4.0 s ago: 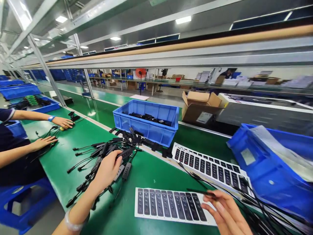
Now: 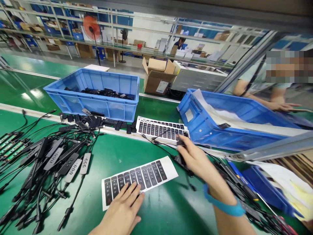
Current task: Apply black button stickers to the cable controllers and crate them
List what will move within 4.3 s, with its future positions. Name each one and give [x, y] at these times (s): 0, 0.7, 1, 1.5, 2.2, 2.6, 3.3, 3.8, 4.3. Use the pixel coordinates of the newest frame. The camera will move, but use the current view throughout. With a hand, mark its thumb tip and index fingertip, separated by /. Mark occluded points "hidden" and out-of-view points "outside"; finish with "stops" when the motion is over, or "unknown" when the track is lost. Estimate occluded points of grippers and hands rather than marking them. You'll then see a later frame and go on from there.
black cable controller: [86, 163] [86, 163] [87, 163] [113, 169] [122, 172] [122, 173] [123, 174] [123, 176] [165, 158]
black button sticker: [161, 170] [163, 160] [158, 153] [123, 166] [120, 172] [120, 172] [120, 174] [121, 176] [164, 158]
left hand: [141, 219]/[148, 195] [133, 210]/[137, 193] [86, 174]/[84, 168] [117, 176]/[114, 166] [126, 183]/[127, 167] [126, 183]/[126, 166] [125, 180]/[127, 167] [128, 186]/[131, 180] [129, 205]/[137, 186]
right hand: [179, 146]/[175, 136] [167, 157]/[168, 157] [164, 150]/[165, 148] [125, 156]/[129, 156] [119, 163]/[122, 162] [118, 163]/[122, 161] [119, 164]/[122, 158] [117, 167]/[118, 163] [160, 150]/[157, 142]

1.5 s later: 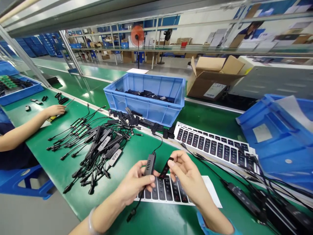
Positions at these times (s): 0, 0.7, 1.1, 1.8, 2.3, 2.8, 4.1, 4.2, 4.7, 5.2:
black cable controller: [150, 166] [159, 172] [159, 172] [159, 174] [160, 176] [217, 177] hidden hidden hidden hidden
black cable controller: hidden hidden hidden hidden hidden hidden [114, 138] [117, 138] [138, 150] [153, 165]
black button sticker: [166, 168] [160, 173] [159, 173] [159, 175] [160, 176] [217, 177] hidden hidden hidden hidden
black button sticker: [183, 191] [183, 191] [183, 191] [183, 191] [183, 191] [183, 191] [185, 162] [182, 160] [170, 159] [169, 163]
left hand: [157, 175]/[152, 165] [167, 187]/[165, 170] [166, 186]/[164, 169] [166, 183]/[164, 170] [168, 189]/[169, 185] [163, 209]/[173, 194] [112, 140]/[112, 139] [117, 141]/[115, 135] [138, 150]/[143, 152] [162, 175]/[159, 166]
right hand: [169, 159]/[170, 160] [159, 163]/[161, 163] [158, 163]/[160, 162] [158, 164]/[160, 159] [156, 167]/[156, 163] [211, 166]/[206, 155] [195, 159]/[194, 158] [192, 157]/[190, 155] [179, 155]/[178, 153] [173, 155]/[174, 155]

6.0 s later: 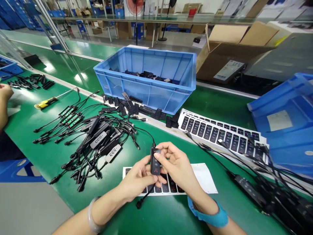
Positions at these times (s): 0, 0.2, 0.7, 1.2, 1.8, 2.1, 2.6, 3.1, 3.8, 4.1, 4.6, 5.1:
black cable controller: [156, 161] [155, 161] [155, 161] [154, 162] [151, 157] [149, 158] [172, 118] hidden hidden hidden hidden hidden
black cable controller: [113, 153] [113, 153] [113, 153] [113, 153] [113, 153] [113, 153] [113, 153] [113, 153] [113, 153] [111, 154] [139, 151] [152, 161]
black button sticker: [156, 162] [155, 161] [155, 162] [154, 162] [151, 157] [149, 158] [173, 119] hidden hidden hidden hidden hidden
black button sticker: [180, 179] [180, 179] [180, 179] [180, 179] [180, 179] [180, 179] [180, 179] [180, 179] [206, 163] [186, 155] [171, 150] [154, 161]
left hand: [165, 177]/[164, 157] [165, 176]/[164, 157] [166, 176]/[163, 158] [164, 172]/[163, 161] [161, 174]/[160, 168] [158, 167]/[161, 167] [118, 146]/[120, 132] [137, 168]/[141, 162] [129, 174]/[133, 170] [110, 157]/[111, 151] [145, 162]/[144, 146] [159, 178]/[159, 158]
right hand: [154, 153]/[156, 150] [154, 153]/[156, 150] [154, 153]/[155, 151] [153, 153]/[154, 150] [145, 163]/[147, 145] [149, 141]/[145, 147] [169, 106]/[158, 100] [303, 206]/outside [225, 168]/[219, 165] [202, 158]/[200, 156] [181, 144]/[183, 145] [154, 150]/[157, 151]

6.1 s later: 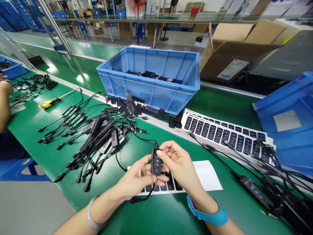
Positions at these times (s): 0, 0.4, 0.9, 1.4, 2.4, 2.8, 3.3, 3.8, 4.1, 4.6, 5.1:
black cable controller: [156, 162] [156, 162] [156, 162] [155, 163] [158, 161] outside hidden hidden hidden hidden hidden
black cable controller: hidden hidden hidden hidden hidden hidden hidden [94, 129] [94, 124] [154, 165] [163, 171]
black button sticker: [157, 163] [157, 162] [156, 162] [155, 163] [160, 163] outside hidden hidden hidden hidden hidden
black button sticker: [175, 182] [175, 182] [175, 182] [175, 182] [175, 182] [175, 182] [181, 180] [214, 174] [196, 165] [177, 166] [165, 173]
left hand: [165, 178]/[164, 159] [165, 177]/[164, 158] [164, 174]/[164, 158] [165, 174]/[164, 157] [145, 161]/[144, 153] [130, 155]/[135, 146] [154, 201]/[162, 191] [104, 134]/[102, 130] [97, 129]/[95, 125] [168, 181]/[163, 158] [173, 192]/[168, 158]
right hand: [157, 150]/[160, 151] [157, 150]/[161, 151] [156, 151]/[159, 151] [156, 151]/[159, 149] [159, 149]/[154, 143] outside [181, 170]/[177, 168] [225, 166]/[217, 162] [211, 160]/[204, 155] [179, 153]/[180, 151] [163, 161]/[164, 158]

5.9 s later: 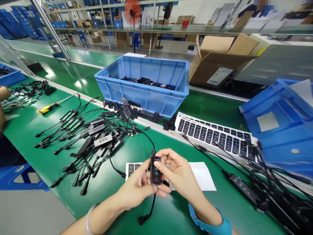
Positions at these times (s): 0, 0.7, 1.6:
black button sticker: [156, 170] [155, 170] [156, 182]
left hand: [164, 188]/[162, 159] [163, 185]/[161, 157] [166, 186]/[167, 179]

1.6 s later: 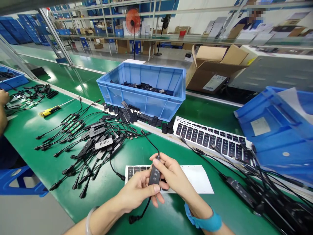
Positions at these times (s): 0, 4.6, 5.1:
black button sticker: [163, 181] [163, 181] [201, 167]
left hand: [164, 187]/[166, 181] [148, 209]/[154, 191] [115, 158]/[122, 150]
right hand: [153, 159]/[151, 161] [163, 171]/[159, 166] [218, 170]/[212, 165]

